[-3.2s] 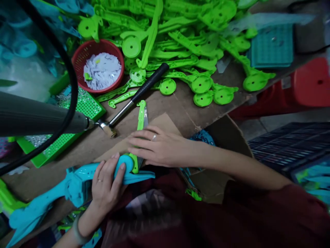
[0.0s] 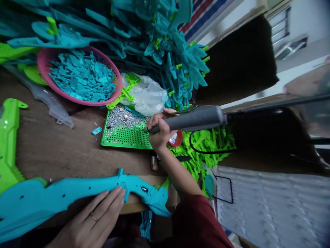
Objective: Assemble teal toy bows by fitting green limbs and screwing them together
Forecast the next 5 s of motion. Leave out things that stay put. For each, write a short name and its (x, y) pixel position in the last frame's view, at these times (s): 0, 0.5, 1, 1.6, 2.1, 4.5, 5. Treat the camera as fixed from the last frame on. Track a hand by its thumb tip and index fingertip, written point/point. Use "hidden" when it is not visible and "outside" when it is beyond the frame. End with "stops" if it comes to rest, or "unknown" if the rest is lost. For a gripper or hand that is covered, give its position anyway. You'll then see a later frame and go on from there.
teal toy bow with green limbs: (101, 186) (105, 184) (100, 186) (95, 187) (93, 193) (116, 192) (115, 193)
grey electric screwdriver: (190, 121) (187, 119) (182, 115) outside (254, 245) (172, 92) (174, 92)
left hand: (109, 223)/(125, 201) (111, 221)/(127, 201) (110, 216)/(125, 200) (106, 222)/(122, 203) (113, 221)/(125, 199) (155, 189)/(149, 196) (142, 208)/(155, 192)
right hand: (164, 120)/(161, 114) (160, 117)/(165, 113) (163, 115)/(167, 107) outside/(140, 243) (197, 241)/(183, 200) (178, 121)/(162, 121) (183, 127)/(165, 123)

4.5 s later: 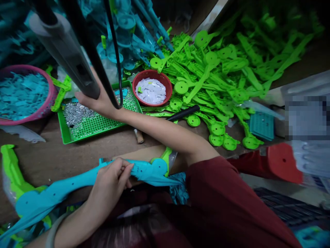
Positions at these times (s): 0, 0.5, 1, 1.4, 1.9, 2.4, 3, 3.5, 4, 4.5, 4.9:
teal toy bow with green limbs: (93, 177) (95, 177) (92, 179) (92, 177) (92, 176) (88, 181) (93, 184) (93, 184) (103, 177) stops
grey electric screwdriver: (70, 55) (69, 53) (75, 54) (68, 47) (72, 49) (119, 54) (154, 25) (124, 60) (128, 56) (190, 179) (170, 199)
left hand: (132, 164)/(130, 172) (123, 183)/(134, 167) (120, 184)/(138, 170) (115, 182)/(134, 172) (121, 179)/(133, 169) (124, 177)/(130, 170) (82, 119)/(87, 121) (106, 163)/(114, 150) (132, 191)/(138, 175) (129, 191)/(137, 178) (129, 193)/(138, 185)
right hand: (97, 84)/(98, 94) (111, 85)/(102, 94) (89, 90)/(90, 91) (108, 80)/(92, 86) (72, 87)/(81, 73) (69, 88)/(77, 75) (50, 77)/(59, 55) (85, 83)/(92, 73) (86, 83)/(96, 77) (104, 194)/(96, 165) (97, 198)/(87, 178)

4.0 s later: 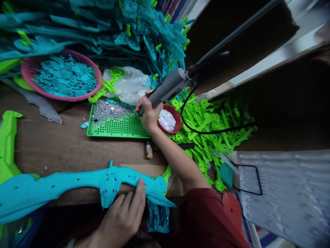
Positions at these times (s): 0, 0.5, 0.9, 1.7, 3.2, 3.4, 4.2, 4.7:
teal toy bow with green limbs: (107, 180) (107, 182) (107, 181) (108, 184) (109, 183) (108, 183) (99, 194) (93, 197)
grey electric screwdriver: (166, 90) (217, 193) (202, 205) (147, 93) (201, 210) (199, 217) (179, 100) (189, 118)
left hand: (136, 203)/(144, 188) (136, 202)/(144, 190) (137, 204)/(143, 198) (146, 197)/(152, 186) (145, 205)/(152, 206) (145, 205)/(154, 205) (160, 216)/(153, 208) (148, 220)/(143, 207)
right hand: (143, 97)/(146, 94) (154, 192)/(158, 165) (143, 195)/(146, 174) (100, 106)/(103, 89) (123, 184)/(122, 183) (115, 188)/(119, 187) (178, 149)/(163, 142) (164, 207)/(157, 194)

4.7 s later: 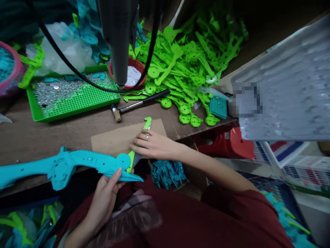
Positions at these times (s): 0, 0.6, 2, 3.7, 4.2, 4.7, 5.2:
teal toy bow with green limbs: (62, 167) (52, 169) (26, 176) (50, 153) stops
grey electric screwdriver: (118, 34) (118, 34) (118, 34) (161, 47) (156, 59) (128, 38) (139, 30)
left hand: (122, 168)/(124, 163) (106, 186)/(111, 174) (95, 186)/(99, 182) (111, 94)/(110, 96) (87, 98)/(95, 97) unknown
right hand: (142, 156)/(132, 148) (140, 185)/(130, 184) (111, 175)/(111, 161) (116, 67)/(115, 39) (103, 68)/(114, 51) (85, 41)/(91, 33) (94, 37)/(97, 34)

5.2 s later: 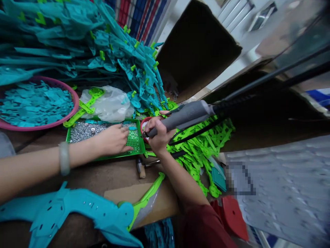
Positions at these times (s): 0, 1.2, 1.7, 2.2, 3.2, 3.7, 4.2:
teal toy bow with green limbs: (54, 210) (51, 211) (53, 214) (52, 217) (51, 213) (53, 215) (63, 213)
grey electric screwdriver: (181, 117) (208, 189) outside (219, 178) (224, 222) outside hidden
left hand: (133, 148)/(126, 141) outside/(136, 245) outside outside/(137, 237) (119, 241)/(131, 218) (119, 244)/(130, 219) (126, 235)/(137, 213)
right hand: (157, 120)/(158, 117) (165, 191)/(165, 166) outside/(130, 234) (129, 171)/(132, 162) (163, 217)/(160, 190) outside unknown

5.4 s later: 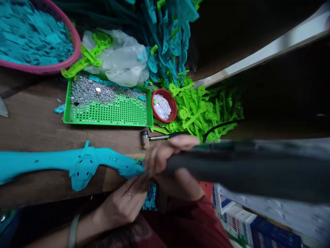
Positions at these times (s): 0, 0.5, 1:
teal toy bow with green limbs: (84, 164) (86, 164) (92, 164)
grey electric screwdriver: (247, 167) (218, 119) (193, 79)
left hand: (141, 200)/(150, 186) (140, 197)/(144, 197) (147, 192)/(154, 179)

